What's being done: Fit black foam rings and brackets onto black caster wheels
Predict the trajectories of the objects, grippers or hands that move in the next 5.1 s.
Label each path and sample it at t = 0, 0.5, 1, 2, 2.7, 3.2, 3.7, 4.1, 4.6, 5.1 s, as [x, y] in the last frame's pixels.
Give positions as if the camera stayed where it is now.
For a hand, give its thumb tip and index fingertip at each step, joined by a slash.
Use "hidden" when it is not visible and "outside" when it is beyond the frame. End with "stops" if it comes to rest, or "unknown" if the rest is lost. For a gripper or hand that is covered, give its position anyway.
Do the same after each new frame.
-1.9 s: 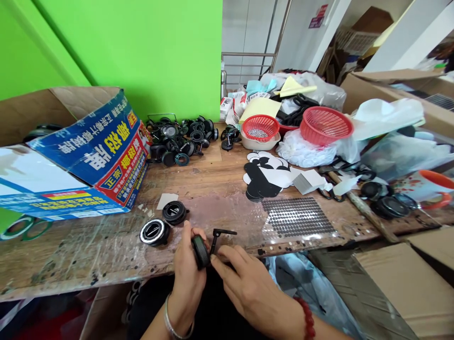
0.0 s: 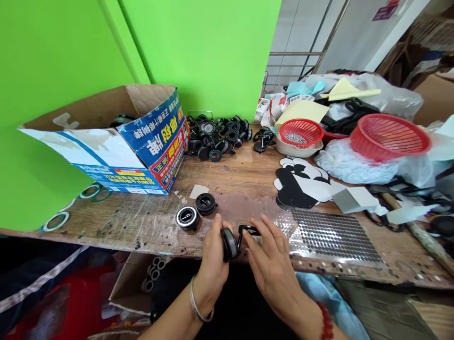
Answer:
black caster wheel with ring bracket: [230, 244] [230, 253] [223, 265] [193, 201] stops
black caster wheel with ring bracket: hidden hidden hidden [209, 148] [261, 177] [258, 212] [253, 270] [240, 310] [238, 300] [247, 260]
left hand: [224, 213]/[230, 234] [229, 217]/[235, 243] [206, 230]/[221, 240] [176, 192]/[186, 191] [178, 194]/[186, 192] [216, 215]/[221, 200] [263, 287]/[250, 256] [249, 320]/[247, 288] [239, 283]/[245, 271] [246, 234]/[254, 244]
right hand: [255, 247]/[242, 232] [255, 227]/[239, 221] [223, 251]/[218, 224] [204, 145]/[209, 136] [276, 167]/[277, 168] unknown

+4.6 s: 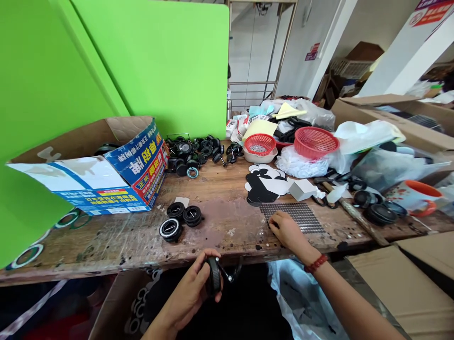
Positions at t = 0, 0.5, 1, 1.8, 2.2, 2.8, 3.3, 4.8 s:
black caster wheel with ring bracket: [214, 276] [220, 246] [223, 245] [224, 244] [220, 235] [216, 233] [214, 234] [208, 236]
left hand: [211, 260]/[220, 256] [217, 224]/[227, 235] [221, 220]/[230, 234] [223, 219]/[232, 232] [216, 212]/[227, 230] [208, 214]/[219, 226] [207, 216]/[216, 228] [198, 209]/[213, 231]
right hand: [271, 222]/[270, 228] [270, 223]/[269, 227] [233, 233]/[233, 237] [247, 231]/[240, 231] [271, 224]/[270, 228] [239, 231]/[236, 236] [230, 238]/[222, 237] [262, 209]/[262, 215]

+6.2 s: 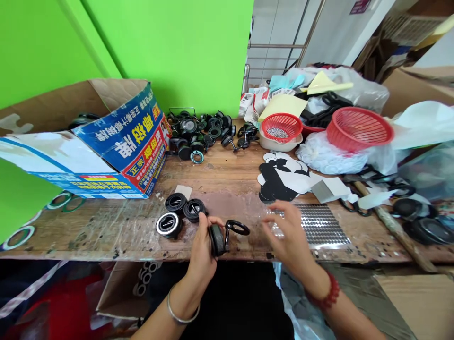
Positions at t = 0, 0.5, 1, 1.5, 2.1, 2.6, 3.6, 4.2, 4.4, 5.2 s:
black caster wheel with ring bracket: [216, 240] [215, 240] [214, 243] [222, 252] [213, 247] [204, 268] [194, 185] [194, 192] stops
black caster wheel with teal rim and bracket: [197, 157] [197, 157] [197, 157] [197, 157] [197, 157] [197, 157] [197, 157] [197, 157] [199, 156] [213, 253]
left hand: [207, 212]/[220, 227] [202, 211]/[218, 228] [202, 214]/[218, 234] [211, 220]/[226, 243] [201, 216]/[217, 237] [196, 223]/[211, 242] [154, 205]/[165, 198] [152, 205]/[168, 198] [150, 206]/[167, 200] [219, 233]/[222, 241]
right hand: [265, 224]/[260, 224] [274, 208]/[274, 213] [269, 210]/[269, 215] [235, 233]/[233, 240] [240, 248]/[223, 235] [222, 248]/[209, 232] [187, 184]/[190, 180] [193, 154]/[197, 154] [194, 154]/[198, 159] [266, 219]/[263, 221]

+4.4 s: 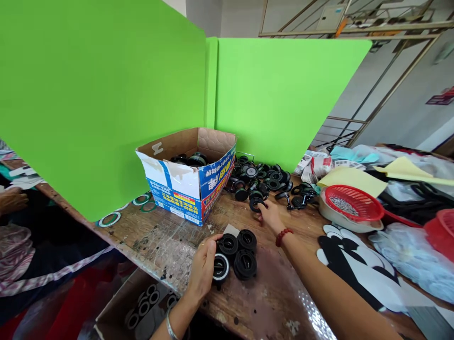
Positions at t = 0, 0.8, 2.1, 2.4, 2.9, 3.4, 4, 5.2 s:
black caster wheel with teal rim and bracket: [256, 203] outside [281, 326] [283, 331] [279, 325] [277, 321] [280, 328] outside
left hand: [213, 240]/[222, 237] [295, 321]/[288, 331] [277, 282]/[281, 316] [281, 287]/[284, 321] [278, 280]/[280, 315] [280, 281]/[279, 314] [276, 283]/[280, 318] outside
right hand: [253, 200]/[254, 205] [342, 329]/[336, 328] outside outside outside/[325, 333] [339, 298]/[335, 303] [314, 323]/[314, 334] outside

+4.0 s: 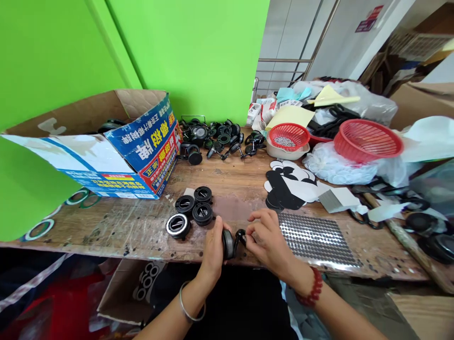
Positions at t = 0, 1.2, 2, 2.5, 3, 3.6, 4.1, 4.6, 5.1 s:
black caster wheel with teal rim and bracket: [228, 244] [245, 259] [232, 246] [236, 250] [238, 254] [228, 245] [230, 246] [227, 244] [231, 270]
left hand: [221, 215]/[231, 237] [250, 241]/[248, 254] [229, 221]/[239, 234] [232, 227]/[242, 236] [232, 232]/[238, 239] [225, 215]/[232, 231] [218, 218]/[232, 233] [216, 218]/[226, 233] [227, 226]/[237, 251]
right hand: [251, 230]/[250, 237] [272, 237]/[269, 240] [278, 233]/[275, 238] [247, 240]/[243, 246] [259, 250]/[246, 242] [283, 227]/[281, 232] [256, 246]/[249, 251] [248, 262]/[234, 249] [252, 231]/[239, 221]

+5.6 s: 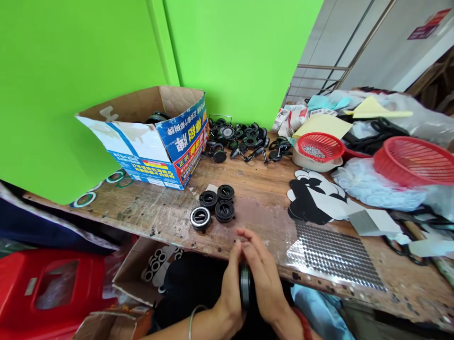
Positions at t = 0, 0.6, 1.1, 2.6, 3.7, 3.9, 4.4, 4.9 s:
black caster wheel with teal rim and bracket: [245, 286] [221, 226] [240, 200] [246, 201] stops
black caster wheel with ring bracket: [260, 150] [260, 150] [260, 150] [238, 251] [240, 261] [243, 263] [240, 260] [238, 253]
left hand: [243, 242]/[254, 251] [209, 210]/[221, 213] [227, 209]/[227, 193] [253, 234]/[252, 241] [247, 226]/[256, 246] [250, 228]/[258, 248] [248, 225]/[257, 246] [250, 219]/[256, 242]
right hand: [246, 244]/[237, 231] [232, 230]/[233, 208] [246, 197]/[239, 186] [312, 235]/[309, 240] [273, 247]/[271, 254] [265, 247]/[262, 253] [266, 265]/[251, 247] [304, 231]/[300, 235]

